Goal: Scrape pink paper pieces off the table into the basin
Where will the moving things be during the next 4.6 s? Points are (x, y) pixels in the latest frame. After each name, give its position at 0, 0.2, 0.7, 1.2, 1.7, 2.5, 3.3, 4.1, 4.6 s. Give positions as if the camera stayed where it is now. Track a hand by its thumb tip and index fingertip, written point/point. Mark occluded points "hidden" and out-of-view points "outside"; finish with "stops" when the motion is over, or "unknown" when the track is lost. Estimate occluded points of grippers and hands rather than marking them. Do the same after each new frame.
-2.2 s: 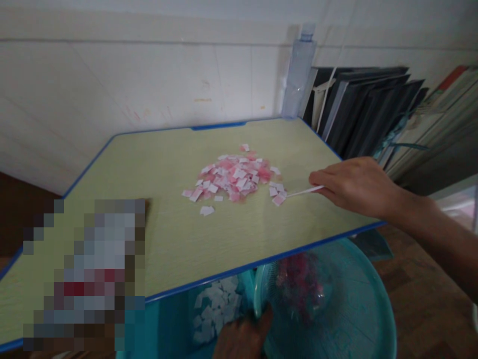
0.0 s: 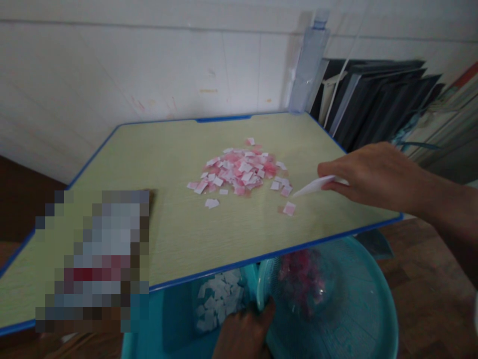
white plastic scraper: (317, 184) (310, 187) (303, 197) (308, 190) (309, 187) (315, 212) (332, 220) (294, 203) (295, 195)
square white paper piece: (290, 208) (291, 202) (279, 204) (279, 204) (279, 204) (279, 204) (279, 204) (270, 211) (263, 221)
left hand: (251, 346)/(273, 302) (251, 345)/(273, 301) (253, 345)/(274, 302) (252, 349)/(274, 302) (253, 344)/(274, 302) (252, 345)/(273, 302) (251, 345)/(271, 301) (253, 345)/(272, 302) (258, 337)/(275, 305)
right hand: (328, 181)/(329, 185) (324, 182)/(325, 187) (315, 186)/(311, 193) (328, 178)/(322, 186) (325, 177)/(325, 184) (319, 206)/(325, 208) (339, 215)/(344, 218) (309, 195)/(304, 200) (306, 192)/(300, 190)

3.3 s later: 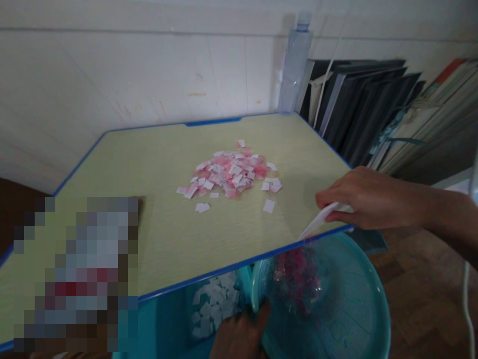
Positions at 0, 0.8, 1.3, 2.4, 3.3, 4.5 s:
white plastic scraper: (321, 217) (285, 203) (285, 194) (228, 229) (212, 256) (218, 200)
square white paper piece: (269, 206) (261, 212) (255, 223) (221, 258) hidden hidden
irregular white paper piece: (202, 207) (202, 207) (202, 207) (202, 207) (202, 207) (203, 242)
left hand: (249, 348)/(268, 302) (251, 347)/(269, 302) (255, 339)/(272, 306) (261, 348)/(278, 324) (262, 352)/(278, 323) (266, 345)/(279, 320)
right hand: (328, 212)/(333, 216) (298, 194)/(294, 199) (296, 192)/(289, 189) (239, 227)/(233, 214) (228, 255)/(223, 240) (226, 198)/(215, 184)

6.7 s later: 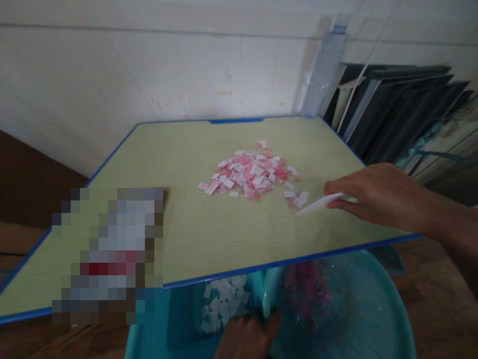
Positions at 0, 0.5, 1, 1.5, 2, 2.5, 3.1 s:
white plastic scraper: (323, 202) (316, 193) (311, 188) (340, 192) (341, 207) (330, 220) (265, 245)
pair of white paper pieces: (300, 199) (300, 199) (299, 200) (309, 212) (309, 224) (295, 235) (241, 248)
left hand: (257, 353)/(275, 317) (255, 351)/(275, 315) (259, 352)/(276, 318) (253, 354)/(278, 313) (252, 355)/(277, 313) (251, 357)/(277, 314) (256, 341)/(277, 315)
right hand: (333, 199)/(333, 202) (328, 190)/(329, 197) (323, 184)/(322, 186) (351, 189)/(347, 191) (354, 205)/(354, 211) (345, 217)/(349, 227) (288, 233)/(287, 245)

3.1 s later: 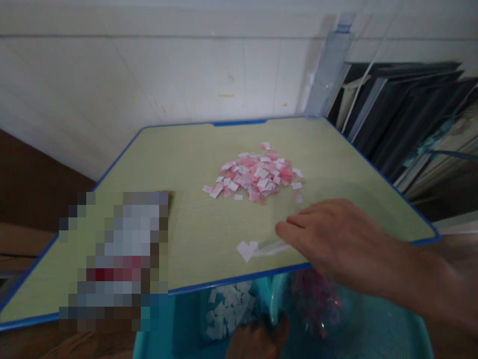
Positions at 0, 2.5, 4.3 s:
white plastic scraper: (272, 247) (335, 207) hidden
left hand: (262, 344)/(283, 318) (263, 349)/(283, 315) (261, 358)/(285, 315)
right hand: (295, 236)/(294, 248) (355, 201)/(345, 206) unknown

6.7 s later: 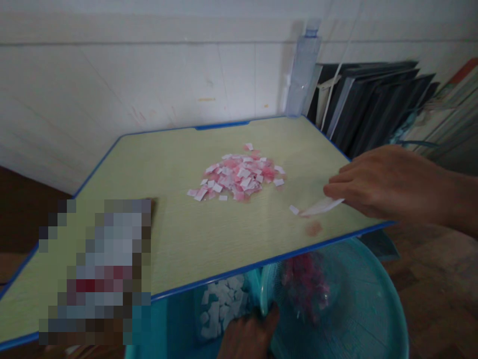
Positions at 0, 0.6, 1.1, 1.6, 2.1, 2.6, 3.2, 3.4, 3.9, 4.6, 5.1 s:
white plastic scraper: (323, 206) (284, 207) (253, 236) (212, 249) (225, 253) (219, 258) (216, 258) (237, 251) (258, 233) (240, 231) (215, 262)
small white paper piece: (294, 209) (264, 224) (236, 239) (195, 265) (193, 266) (195, 266) (194, 267) (211, 265) (232, 248) (216, 238) (194, 276)
left hand: (255, 356)/(277, 309) (258, 357)/(278, 310) (262, 355)/(280, 312) (268, 355)/(285, 316) (274, 345)/(286, 324) (272, 346)/(284, 321) (270, 351)/(284, 325) (272, 348)/(286, 323) (267, 353)/(286, 321) (265, 353)/(285, 322) (268, 353)/(285, 325)
right hand: (342, 194)/(338, 205) (296, 200)/(302, 204) (263, 221)/(271, 226) (225, 226)/(236, 235) (233, 232)/(248, 238) (225, 235)/(239, 239) (227, 230)/(241, 239) (240, 233)/(256, 235) (260, 214)/(274, 221) (250, 214)/(257, 221) (229, 237)/(240, 245)

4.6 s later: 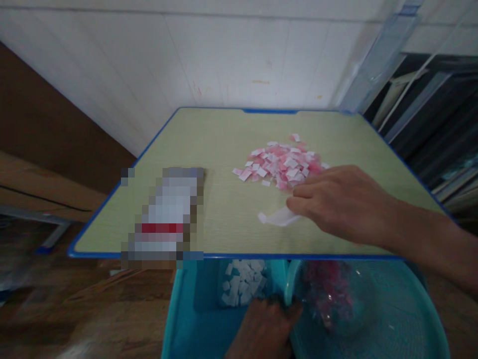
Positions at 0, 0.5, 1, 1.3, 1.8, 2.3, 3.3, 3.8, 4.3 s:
white plastic scraper: (284, 216) (260, 238) (255, 258) (292, 213) (316, 231) (384, 197) (318, 213) (346, 238) (381, 220)
small white paper piece: (262, 216) (241, 245) hidden hidden hidden hidden hidden hidden hidden
right hand: (299, 202)/(303, 212) (276, 219)/(285, 230) (272, 238)/(283, 250) (306, 198)/(309, 212) (322, 224)/(327, 226) (390, 185)/(384, 188) (329, 209)/(314, 200) (354, 218)/(367, 234) (387, 208)/(388, 217)

